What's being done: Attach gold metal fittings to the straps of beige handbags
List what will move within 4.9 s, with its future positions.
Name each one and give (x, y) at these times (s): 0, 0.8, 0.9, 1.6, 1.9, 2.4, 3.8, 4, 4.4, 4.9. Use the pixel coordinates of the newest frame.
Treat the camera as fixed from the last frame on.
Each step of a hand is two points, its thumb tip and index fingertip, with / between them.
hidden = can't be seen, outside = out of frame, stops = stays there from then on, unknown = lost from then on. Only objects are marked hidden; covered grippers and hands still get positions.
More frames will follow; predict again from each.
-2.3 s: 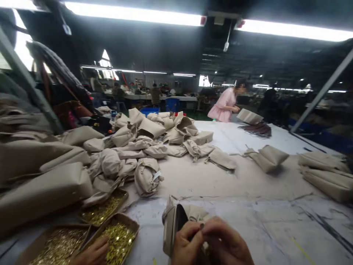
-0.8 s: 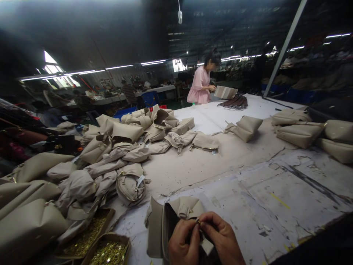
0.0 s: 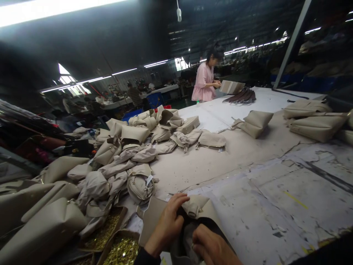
beige handbag with straps: (189, 230) (190, 229) (192, 230) (180, 247) (180, 249) (181, 248) (182, 246) stops
left hand: (177, 222)/(189, 201) (189, 207)/(196, 205) (187, 208)/(194, 205) (182, 203)/(183, 207) (180, 207)/(177, 214) (181, 208)/(178, 215) (183, 208)/(181, 216) (182, 209)/(181, 215) (181, 208)/(182, 213) (173, 224)/(182, 207)
right hand: (197, 242)/(197, 246) (206, 219)/(207, 221) (203, 213)/(204, 216) (185, 214)/(182, 219) (185, 215)/(183, 221) (185, 216)/(183, 221) (186, 213)/(187, 215) (187, 214)/(188, 214) (189, 213)/(184, 206) (186, 213)/(181, 208)

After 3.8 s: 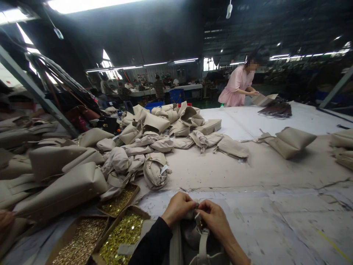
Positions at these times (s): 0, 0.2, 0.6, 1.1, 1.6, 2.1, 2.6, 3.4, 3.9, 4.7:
beige handbag with straps: (190, 240) (189, 239) (190, 239) (192, 241) (193, 245) (195, 246) (196, 241) (195, 237) (196, 240) (197, 241)
left hand: (196, 205)/(192, 211) (195, 205)/(192, 211) (194, 204)/(194, 209) (185, 216)/(194, 203) (190, 212)/(191, 206) (191, 210)/(192, 203) (190, 209)/(188, 202) (188, 206)/(181, 202) (189, 207)/(183, 201) (191, 207)/(186, 199)
right hand: (198, 211)/(199, 213) (199, 211)/(199, 212) (201, 212)/(197, 203) (198, 211)/(194, 204) (197, 213)/(193, 207) (196, 209)/(193, 207) (193, 208)/(194, 209) (192, 205)/(193, 208) (192, 210)/(193, 210) (191, 208)/(192, 206)

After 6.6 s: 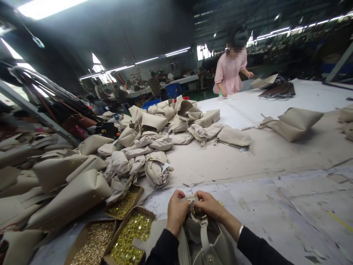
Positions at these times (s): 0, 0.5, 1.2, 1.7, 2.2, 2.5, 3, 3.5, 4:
beige handbag with straps: (203, 239) (202, 240) (202, 242) (200, 240) (200, 244) (200, 248) stops
left hand: (190, 202)/(185, 198) (190, 203)/(192, 201) (192, 203)/(190, 201) (189, 202)/(188, 198) (187, 219)/(190, 221) (186, 216)/(186, 219) (189, 212)/(185, 213) (185, 210)/(185, 212) (184, 208)/(185, 211)
right hand: (193, 206)/(195, 202) (195, 211)/(194, 208) (194, 213)/(196, 210) (193, 212)/(195, 210) (192, 210)/(192, 208) (192, 211)/(191, 209) (194, 210)/(194, 208) stops

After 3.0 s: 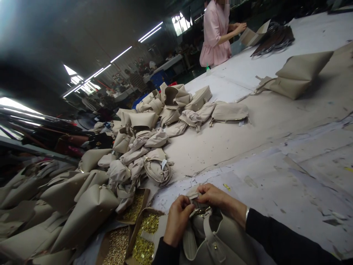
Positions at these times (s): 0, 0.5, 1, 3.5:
beige handbag with straps: (212, 236) (211, 237) (212, 236) (200, 230)
left hand: (192, 206)/(189, 208) (189, 204)/(190, 205) (189, 202)/(191, 203) (186, 207)/(185, 200)

